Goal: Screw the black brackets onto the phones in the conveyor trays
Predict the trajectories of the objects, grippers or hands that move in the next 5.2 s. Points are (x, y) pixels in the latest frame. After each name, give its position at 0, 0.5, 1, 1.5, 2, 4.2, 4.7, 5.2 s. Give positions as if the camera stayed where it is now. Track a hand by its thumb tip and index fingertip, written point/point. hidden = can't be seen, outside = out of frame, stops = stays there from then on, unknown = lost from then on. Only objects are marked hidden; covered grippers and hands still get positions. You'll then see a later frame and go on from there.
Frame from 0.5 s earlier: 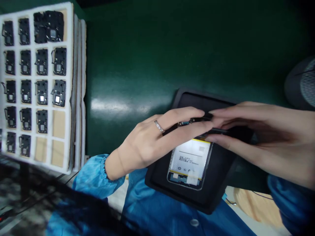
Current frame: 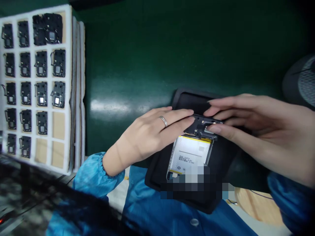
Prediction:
left hand: (179, 131)/(192, 121) (185, 130)/(193, 120) (185, 127)/(193, 120) (199, 169)/(196, 135) (207, 171)/(201, 135) (220, 163)/(209, 123) (228, 179)/(211, 130) (229, 178)/(210, 131)
right hand: (212, 133)/(212, 101) (224, 148)/(208, 124) (211, 147)/(207, 124) (218, 152)/(209, 130) unknown

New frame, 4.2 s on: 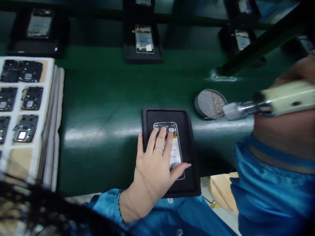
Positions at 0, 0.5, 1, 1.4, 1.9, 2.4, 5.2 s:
black plastic bracket: (166, 130) (166, 130) (166, 130) (166, 130) (166, 130) (171, 96) hidden
black plastic bracket: (25, 128) (25, 128) (25, 128) (25, 128) (25, 128) (25, 128) (44, 135)
cream electric screwdriver: hidden hidden (196, 124) (194, 128) (218, 114) (295, 104) hidden
black tray with open phone: (169, 151) (169, 151) (169, 151) (169, 151) (169, 151) (171, 116) hidden
left hand: (187, 160)/(172, 133) (194, 170)/(174, 138) (194, 169)/(174, 138) (192, 166)/(174, 138) (191, 180)/(172, 140) (162, 144)/(163, 134) (34, 154)/(15, 141)

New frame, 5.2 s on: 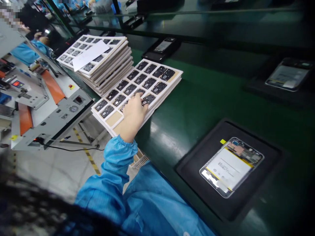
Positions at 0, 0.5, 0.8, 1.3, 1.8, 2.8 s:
black plastic bracket: (148, 100) (151, 99) (204, 121) (249, 173) (246, 171) (241, 167)
black tray with open phone: (231, 167) (231, 167) (231, 167) (231, 167) (229, 166) (230, 185)
left hand: (144, 105)/(143, 95) (152, 102)/(154, 100) (189, 120)/(201, 122) (241, 163)/(273, 172) (198, 148)/(222, 140) (219, 182)/(232, 178)

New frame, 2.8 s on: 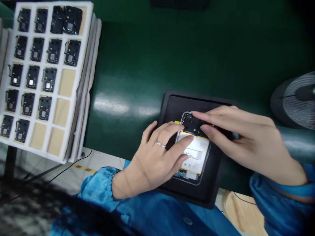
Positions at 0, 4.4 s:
black plastic bracket: (196, 125) (204, 121)
left hand: (182, 152)/(192, 141) (224, 178)/(198, 130)
right hand: (206, 131)/(195, 115) (215, 126)/(219, 95)

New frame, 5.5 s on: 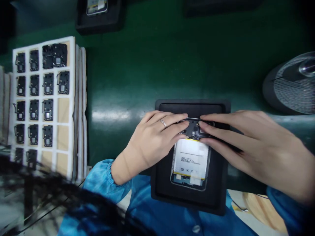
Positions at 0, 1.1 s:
left hand: (183, 131)/(188, 123) (201, 158)/(202, 134)

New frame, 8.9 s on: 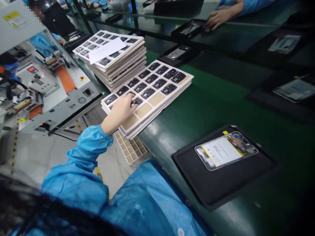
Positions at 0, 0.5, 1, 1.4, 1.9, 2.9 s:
black plastic bracket: hidden hidden (222, 152) (294, 198) (295, 191) (255, 173)
black tray with open phone: (225, 157) (225, 157) (225, 157) (225, 157) (222, 153) (218, 180)

